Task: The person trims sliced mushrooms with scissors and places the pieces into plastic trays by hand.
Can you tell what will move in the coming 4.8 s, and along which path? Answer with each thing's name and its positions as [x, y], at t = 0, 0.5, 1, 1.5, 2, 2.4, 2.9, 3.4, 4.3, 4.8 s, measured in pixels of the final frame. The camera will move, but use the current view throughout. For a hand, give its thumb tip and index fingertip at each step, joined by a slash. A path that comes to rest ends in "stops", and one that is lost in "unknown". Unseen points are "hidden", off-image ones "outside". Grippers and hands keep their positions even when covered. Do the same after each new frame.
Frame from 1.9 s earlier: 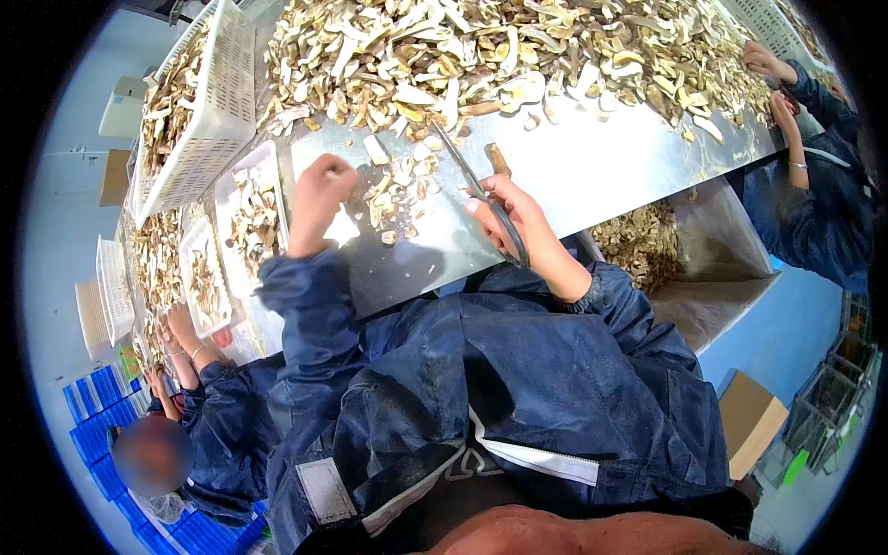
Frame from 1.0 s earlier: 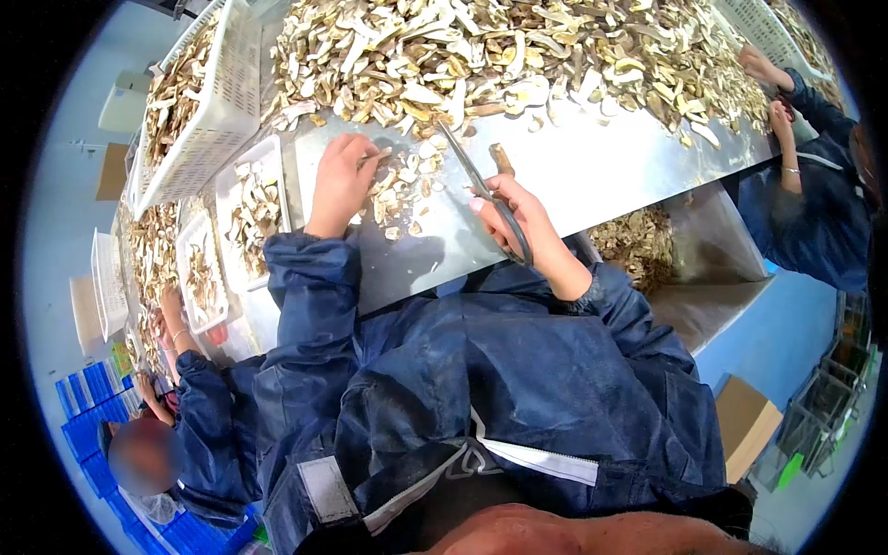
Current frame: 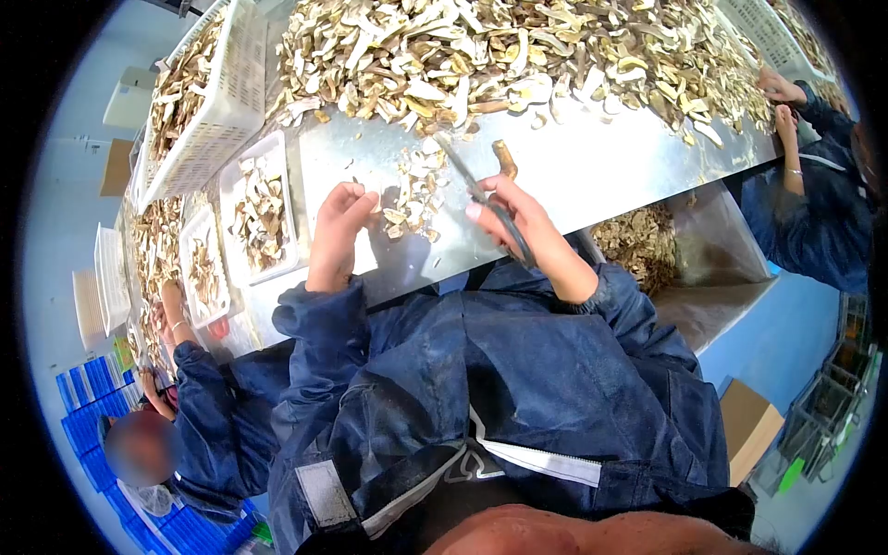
black-handled scissors: [481, 196] [453, 230] [489, 189] [492, 188] [468, 213] [466, 217] [504, 187] [502, 187] [482, 208] [476, 214]
short pale mushroom slice: [373, 211] [408, 213] hidden hidden hidden hidden hidden hidden hidden hidden
narrow white mushroom slice: hidden hidden [383, 120] [391, 138] [406, 168] [408, 209] hidden hidden hidden hidden
small beige mushroom piece: hidden hidden hidden hidden hidden hidden [401, 156] [403, 156] [417, 174] [413, 172]
left hand: [370, 195]/[366, 195] [405, 206]/[400, 205] [393, 119]/[390, 125] [388, 148]/[386, 150] [396, 167]/[398, 177] [402, 178]/[404, 183] [391, 133]/[391, 136] [388, 153]/[405, 158] [405, 164]/[419, 179] [396, 159]/[413, 166]
right hand: [468, 210]/[474, 199] [450, 256]/[461, 230] [479, 198]/[482, 199] [483, 204]/[481, 198] [457, 241]/[472, 213] [459, 238]/[472, 220] [491, 194]/[490, 193] [489, 198]/[487, 193] [471, 242]/[481, 195] [465, 235]/[474, 217]

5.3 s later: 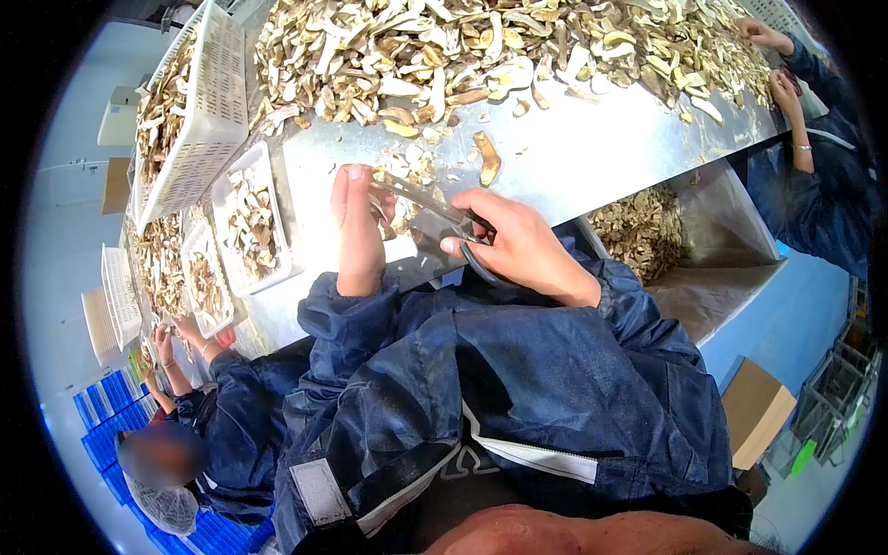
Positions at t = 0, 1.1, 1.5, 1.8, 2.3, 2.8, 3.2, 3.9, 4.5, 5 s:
black-handled scissors: [450, 216] [485, 197] [490, 187] [489, 186] [462, 185] [435, 210] stops
small beige mushroom piece: [379, 180] [343, 180] hidden hidden hidden hidden hidden hidden hidden hidden
yellow-edged mushroom slice: [400, 129] [400, 129] [401, 125] [378, 145] [369, 179] [387, 214] [374, 172] [386, 166] [332, 161] [337, 182]
small white mushroom slice: hidden hidden hidden hidden hidden hidden hidden hidden [407, 113] [390, 135]
left hand: [354, 168]/[375, 172] [330, 154]/[345, 144] [393, 133]/[390, 121] [377, 156]/[390, 161] [368, 191]/[385, 187] [387, 217]/[395, 207] [380, 179]/[388, 172] [385, 173]/[387, 174] [328, 160]/[346, 150] [332, 156]/[346, 153]
right hand: [448, 248]/[455, 208] [494, 228]/[505, 202] [503, 215]/[517, 188] [492, 211]/[507, 184] [479, 213]/[483, 189] [382, 196]/[394, 189] [398, 172]/[408, 160] [397, 168]/[402, 172] [410, 120]/[418, 109] [396, 131]/[404, 132]

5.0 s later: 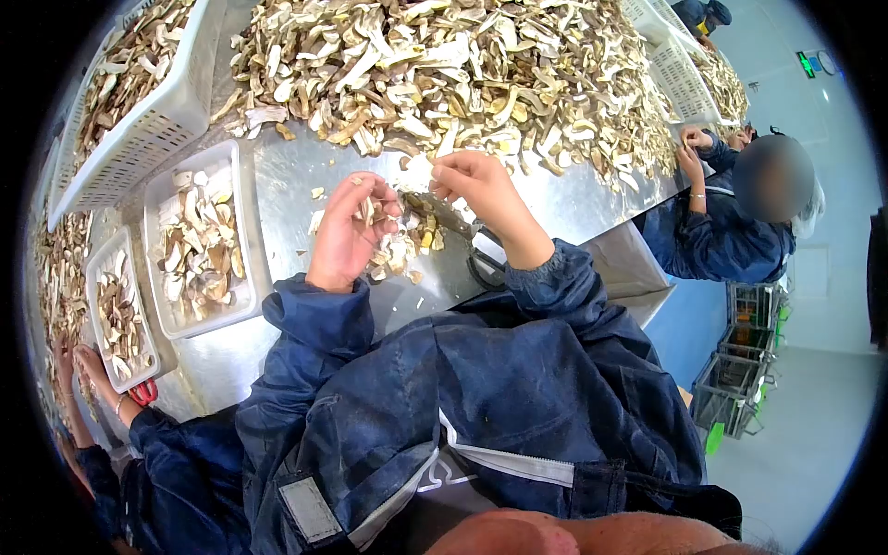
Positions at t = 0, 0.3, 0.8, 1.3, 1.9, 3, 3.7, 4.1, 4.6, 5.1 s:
black-handled scissors: [465, 232] [465, 232] [477, 236] [483, 238] [458, 238] [490, 268] [587, 242] [606, 238] [604, 242] [599, 243]
small white mushroom slice: [420, 173] [404, 198] [378, 179] [374, 178] [383, 186] [401, 208] hidden hidden hidden hidden
curved white mushroom slice: hidden hidden hidden hidden hidden hidden hidden hidden [410, 154] [413, 180]
left hand: [365, 179]/[378, 179] [396, 198]/[395, 194] [377, 187]/[376, 184] [371, 185]/[374, 177] [381, 192]/[378, 192] [413, 221]/[411, 219] [405, 145]/[403, 151] [408, 164]/[397, 166] [402, 159]/[396, 148] [406, 177]/[416, 183]
right hand: [435, 171]/[431, 173] [415, 196]/[413, 198] [497, 261]/[489, 228] [492, 262]/[488, 217] [444, 258]/[457, 218] [454, 281]/[462, 256] [496, 235]/[490, 232] stops

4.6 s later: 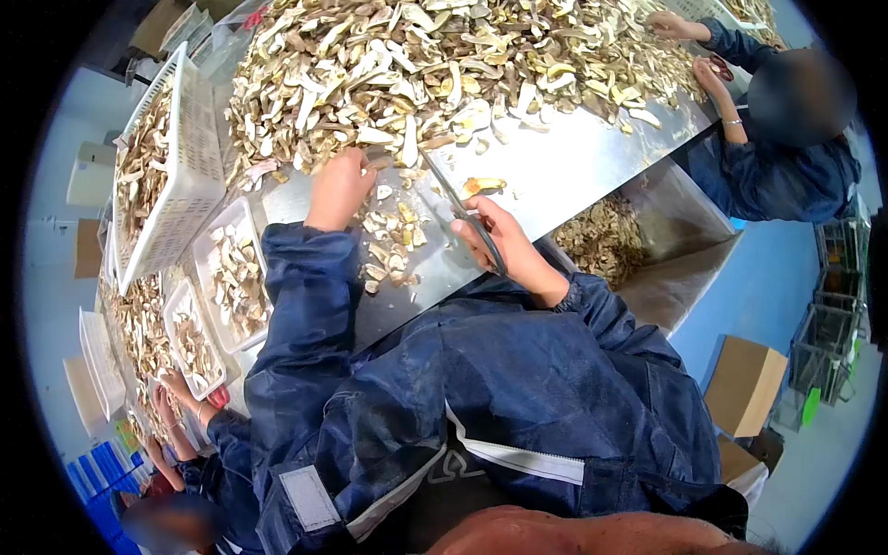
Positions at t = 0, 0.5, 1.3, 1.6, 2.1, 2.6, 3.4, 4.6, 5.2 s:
black-handled scissors: [462, 212] [459, 212] [413, 246] [412, 248] [435, 234] [462, 216] [461, 214] [414, 247] [442, 218]
curved white mushroom slice: [375, 164] [354, 193] [366, 220] [369, 232] [200, 287] hidden hidden hidden hidden
small tan mushroom slice: hidden hidden hidden hidden hidden hidden [314, 177] [369, 232] hidden
left hand: [367, 171]/[361, 162] [344, 194]/[361, 194] [352, 213]/[358, 214] [360, 221]/[363, 220] [177, 276]/[184, 263] [200, 268]/[187, 254] [326, 172]/[322, 175] [360, 222]/[355, 216] [341, 184]/[323, 181]
right hand: [453, 225]/[457, 218] [452, 223]/[453, 216] [413, 275]/[417, 235] [425, 269]/[418, 239] [426, 250]/[432, 236] [450, 230]/[450, 213] [455, 233]/[451, 214] [408, 272]/[414, 242] [436, 232]/[437, 222]

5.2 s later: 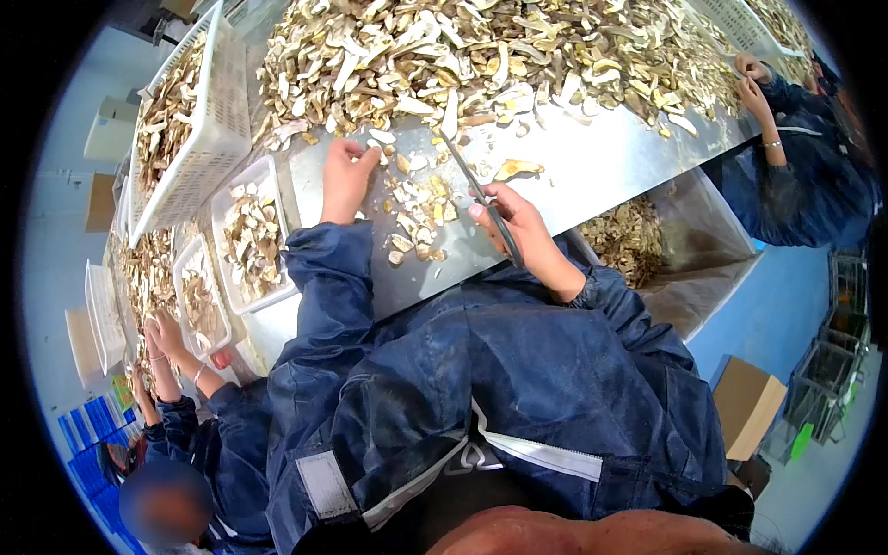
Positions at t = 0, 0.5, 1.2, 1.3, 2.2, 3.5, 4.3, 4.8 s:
black-handled scissors: [479, 196] [482, 198] [482, 198] [483, 198] [445, 216] [479, 190] stops
thin cream mushroom slice: [376, 153] [362, 182] hidden hidden hidden hidden hidden hidden
oval white mushroom slice: [382, 136] [382, 136] [377, 148] [378, 149] [373, 184] [311, 172] hidden hidden
left hand: [374, 151]/[356, 146] [355, 176]/[368, 172] [381, 153]/[370, 148] [382, 148]/[370, 143] [401, 191]/[396, 190] [297, 152]/[310, 144] [309, 146]/[312, 142] [325, 141]/[324, 146]
right hand: [472, 208]/[472, 199] [472, 209]/[472, 202] [474, 211]/[471, 200] [474, 210]/[471, 199] [442, 242]/[447, 212] [470, 203]/[468, 192] stops

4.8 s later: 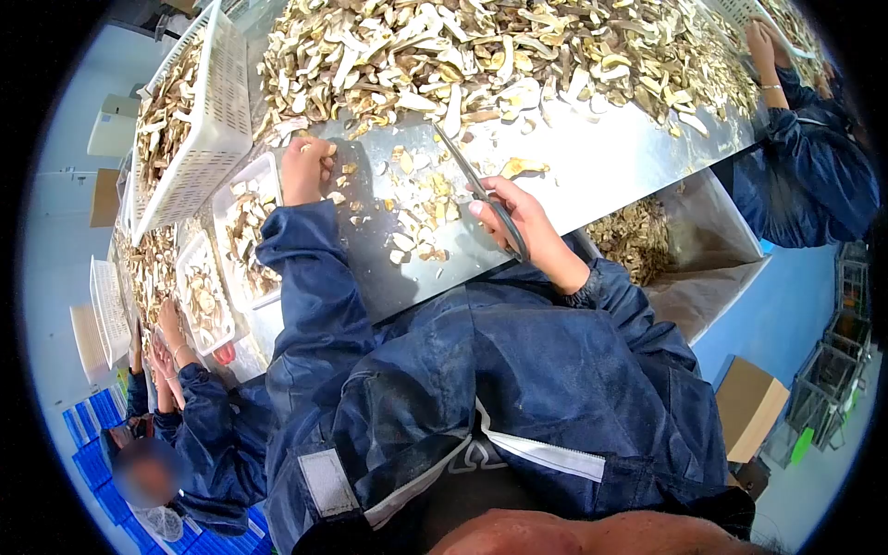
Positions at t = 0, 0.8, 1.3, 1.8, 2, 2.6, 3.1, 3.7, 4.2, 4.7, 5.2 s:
orange-tinged mushroom slice: hidden hidden hidden hidden hidden [357, 124] [355, 185] [359, 198] [347, 210] hidden hidden
left hand: [326, 138]/[325, 143] [240, 182]/[236, 185] [351, 128]/[344, 123] [354, 135]/[372, 131] [357, 136]/[375, 131] [357, 127]/[354, 127] [347, 197]/[348, 177] [366, 200]/[359, 194] [337, 194]/[349, 201] [361, 176]/[354, 174] [341, 204]/[338, 200]

